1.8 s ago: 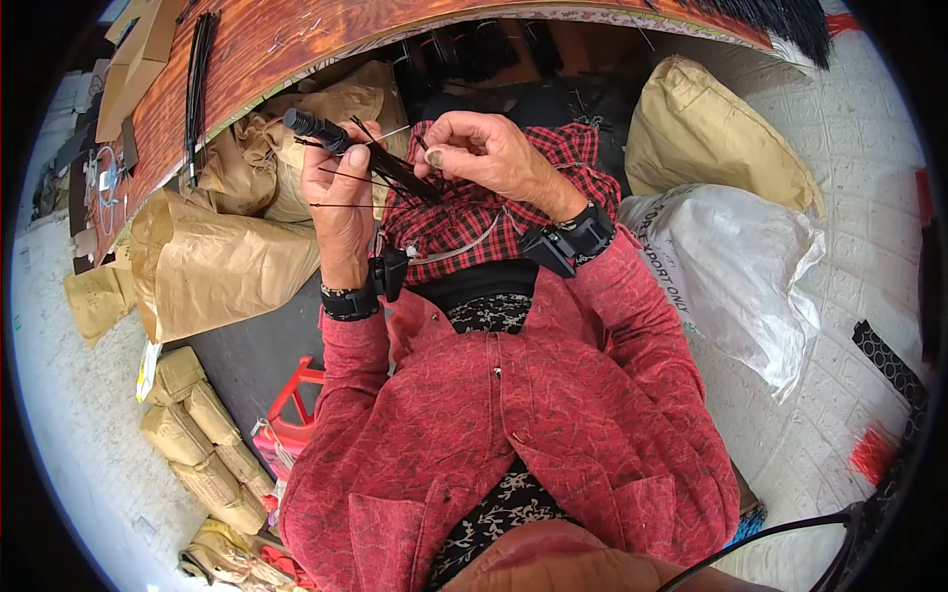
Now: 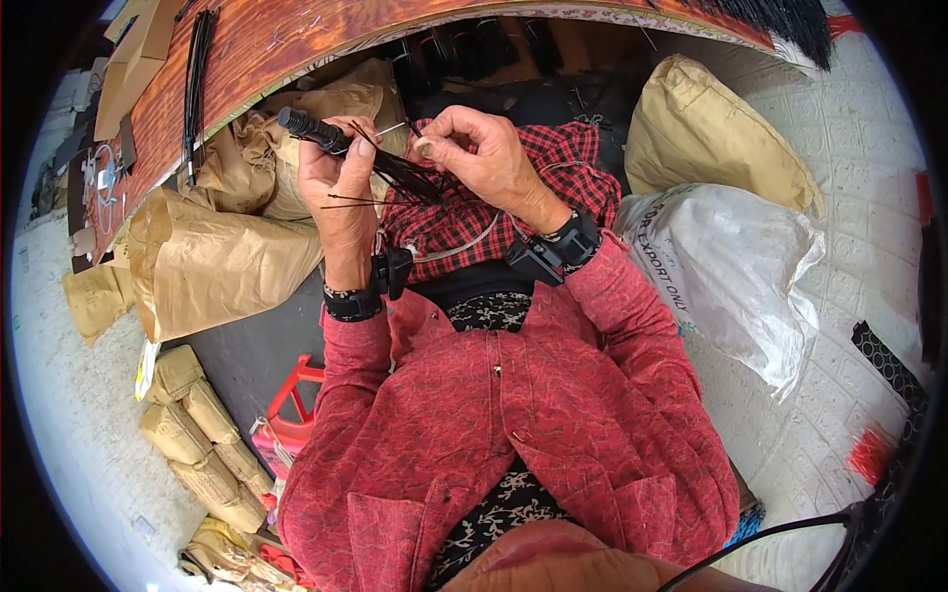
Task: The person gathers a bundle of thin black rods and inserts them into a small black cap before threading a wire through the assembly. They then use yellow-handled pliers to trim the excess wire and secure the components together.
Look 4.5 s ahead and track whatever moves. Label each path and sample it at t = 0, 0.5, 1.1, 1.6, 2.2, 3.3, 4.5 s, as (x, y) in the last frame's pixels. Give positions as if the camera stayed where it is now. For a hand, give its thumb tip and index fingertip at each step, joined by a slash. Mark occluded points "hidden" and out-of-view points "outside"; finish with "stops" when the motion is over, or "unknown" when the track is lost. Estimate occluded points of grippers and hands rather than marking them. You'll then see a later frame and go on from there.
left hand: (371, 139)/(348, 128) (371, 137)/(348, 128) (377, 134)/(354, 128) (377, 133)/(353, 130) (380, 135)/(358, 129) (375, 148)/(365, 118) (344, 142)/(351, 113)
right hand: (424, 143)/(427, 145) (423, 147)/(427, 149) (427, 144)/(429, 148) (429, 145)/(430, 148) (429, 144)/(431, 148) (421, 147)/(427, 145) (407, 166)/(407, 144)

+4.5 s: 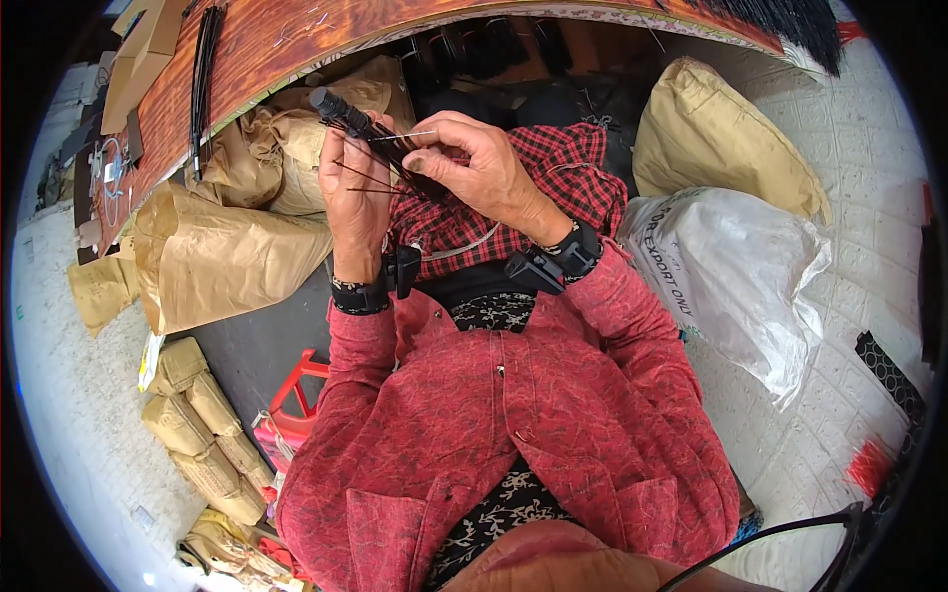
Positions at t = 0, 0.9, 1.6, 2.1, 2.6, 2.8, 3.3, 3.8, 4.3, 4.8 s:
thin metal wire: (400, 136) (411, 123) (414, 125) (415, 123) (416, 120) (419, 123) (412, 128) (402, 128) (396, 129) (391, 132)
left hand: (349, 140)/(357, 111) (370, 138)/(376, 118) (378, 146)/(375, 126) unknown
right hand: (413, 165)/(413, 143) (420, 153)/(423, 139) (415, 157)/(419, 141) (414, 154)/(420, 142) (418, 150)/(425, 137) (420, 150)/(428, 134) (413, 147)/(425, 135) (406, 146)/(423, 135) (404, 152)/(422, 137) (398, 158)/(415, 140)

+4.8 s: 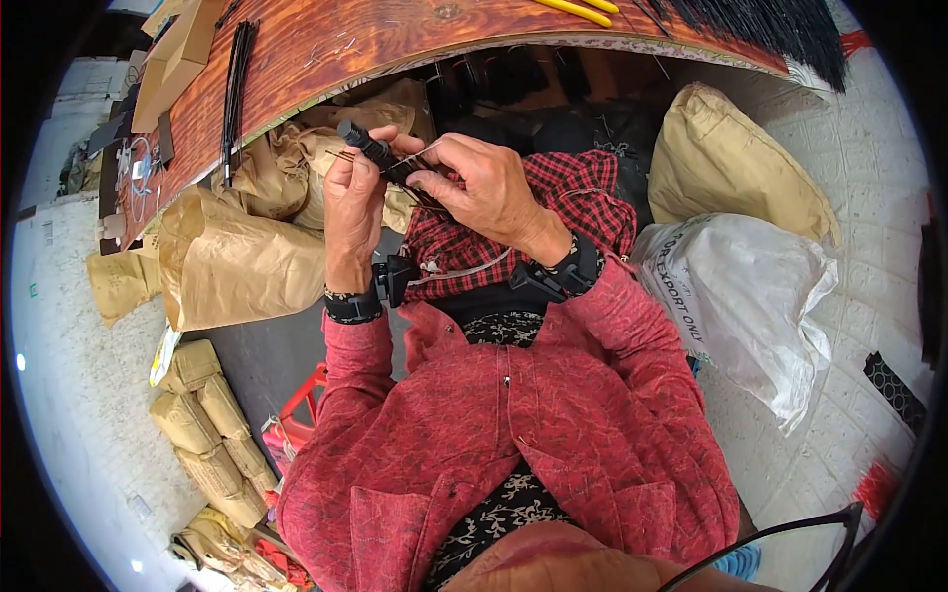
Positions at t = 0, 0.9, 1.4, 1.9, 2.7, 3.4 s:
left hand: (359, 156)/(391, 129) (378, 153)/(388, 132) (387, 162)/(389, 139) (388, 167)/(382, 136) (387, 157)/(381, 129) (380, 165)/(374, 137)
right hand: (418, 180)/(434, 164) (413, 180)/(437, 166) (417, 178)/(440, 161) (419, 177)/(434, 161) (425, 162)/(430, 151) (412, 178)/(417, 162)

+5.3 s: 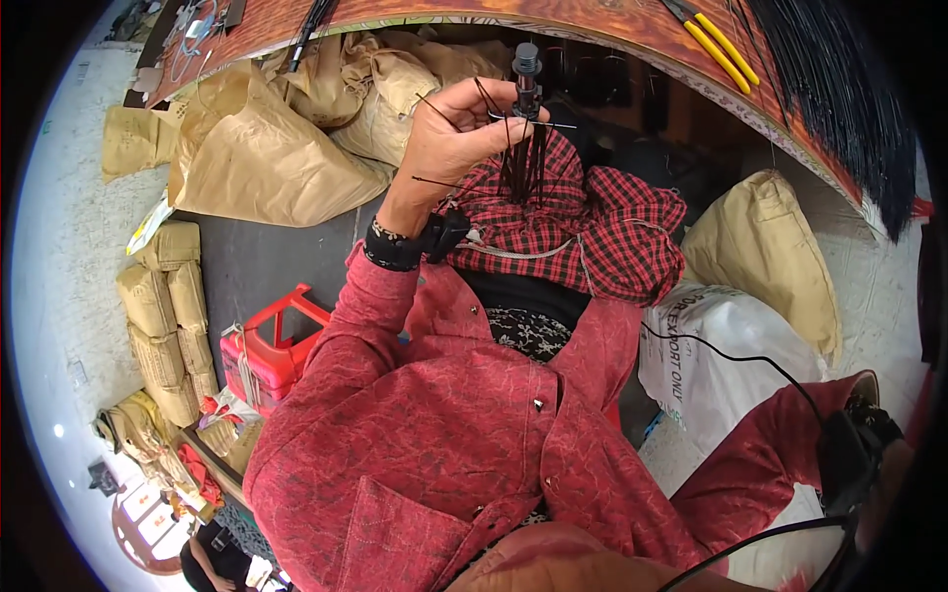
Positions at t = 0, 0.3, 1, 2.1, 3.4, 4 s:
black rod bundle with cap: (524, 121) (510, 130) (502, 132) (489, 125) (492, 113) (491, 113)
thin metal wire: (536, 121) (516, 131) (509, 136) (508, 130) (512, 115) (511, 111)
left hand: (519, 125)/(522, 93) (502, 137)/(504, 104) (490, 140)/(487, 110) (480, 137)/(483, 100) (470, 96)/(487, 78) (471, 88)/(488, 75)

